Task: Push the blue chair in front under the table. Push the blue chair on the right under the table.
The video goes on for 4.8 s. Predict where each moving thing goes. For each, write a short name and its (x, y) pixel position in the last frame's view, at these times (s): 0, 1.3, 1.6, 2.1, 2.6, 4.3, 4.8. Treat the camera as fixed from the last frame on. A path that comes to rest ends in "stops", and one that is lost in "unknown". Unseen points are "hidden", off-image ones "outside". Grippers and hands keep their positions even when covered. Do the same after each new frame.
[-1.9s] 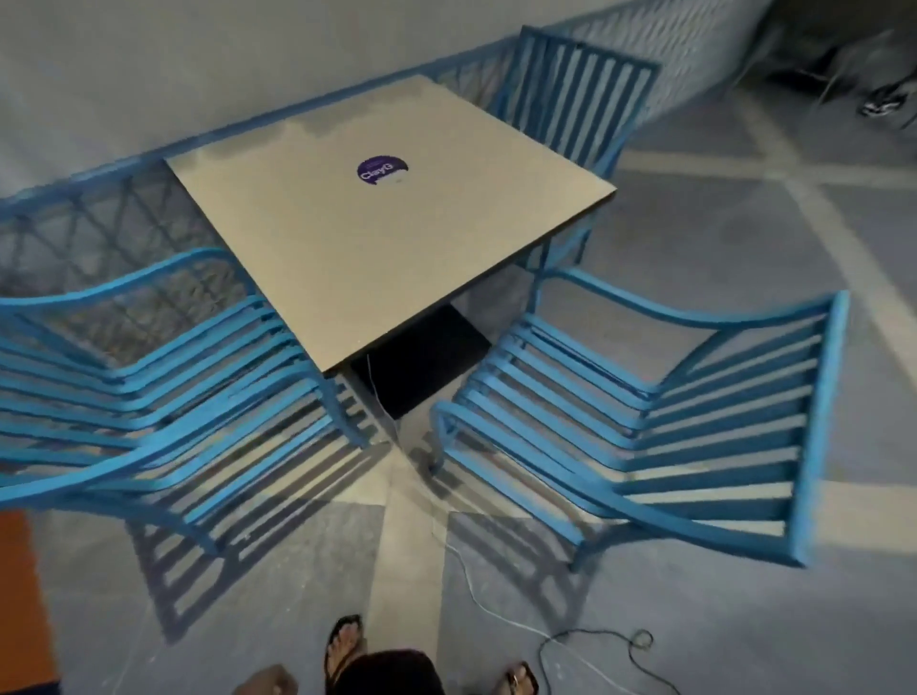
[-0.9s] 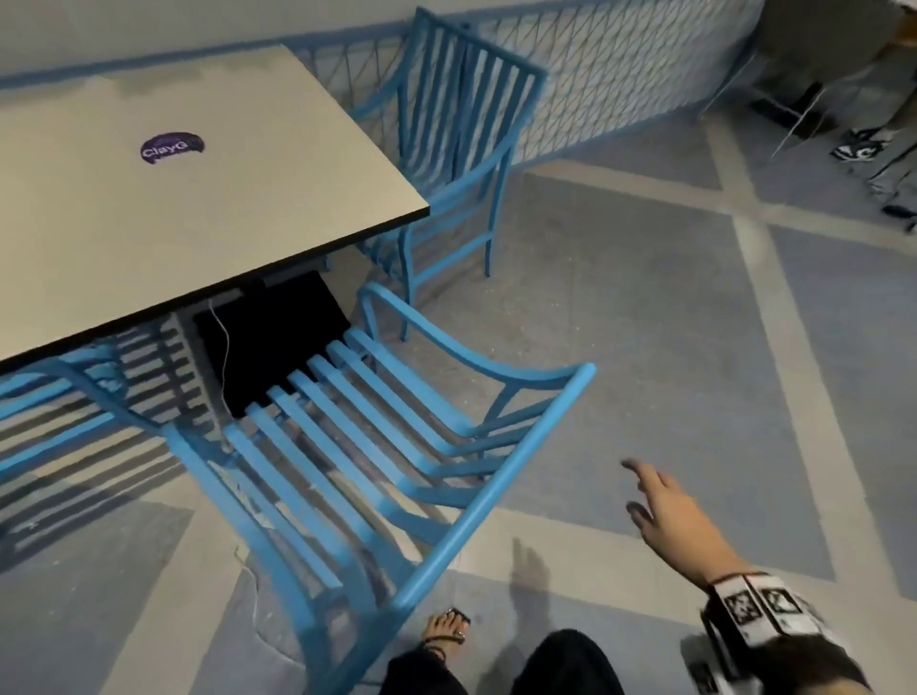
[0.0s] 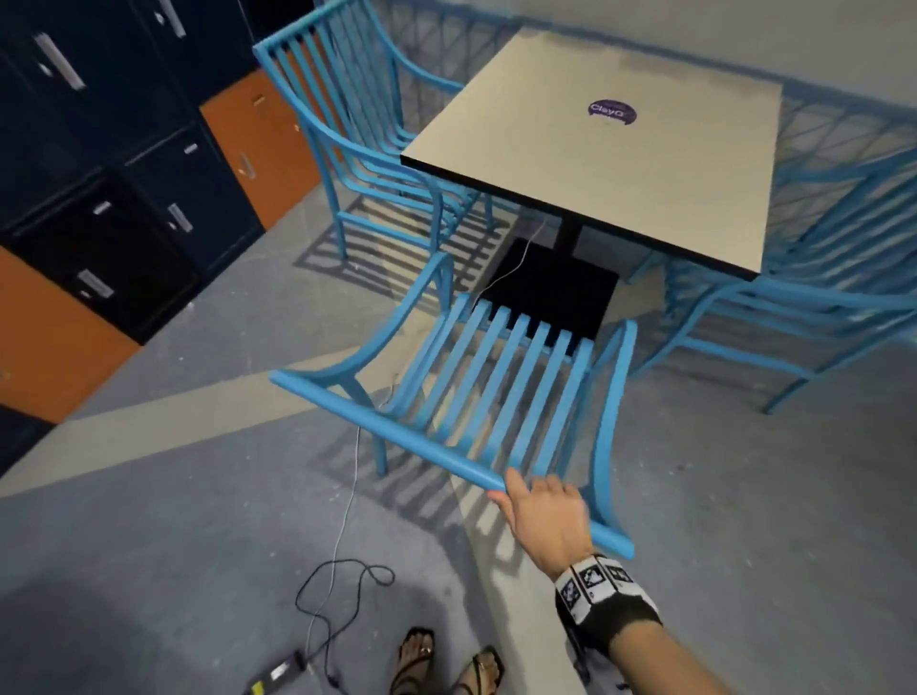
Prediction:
blue slatted armchair: (810, 272) (810, 272) (810, 272) (810, 272) (810, 272) hidden outside

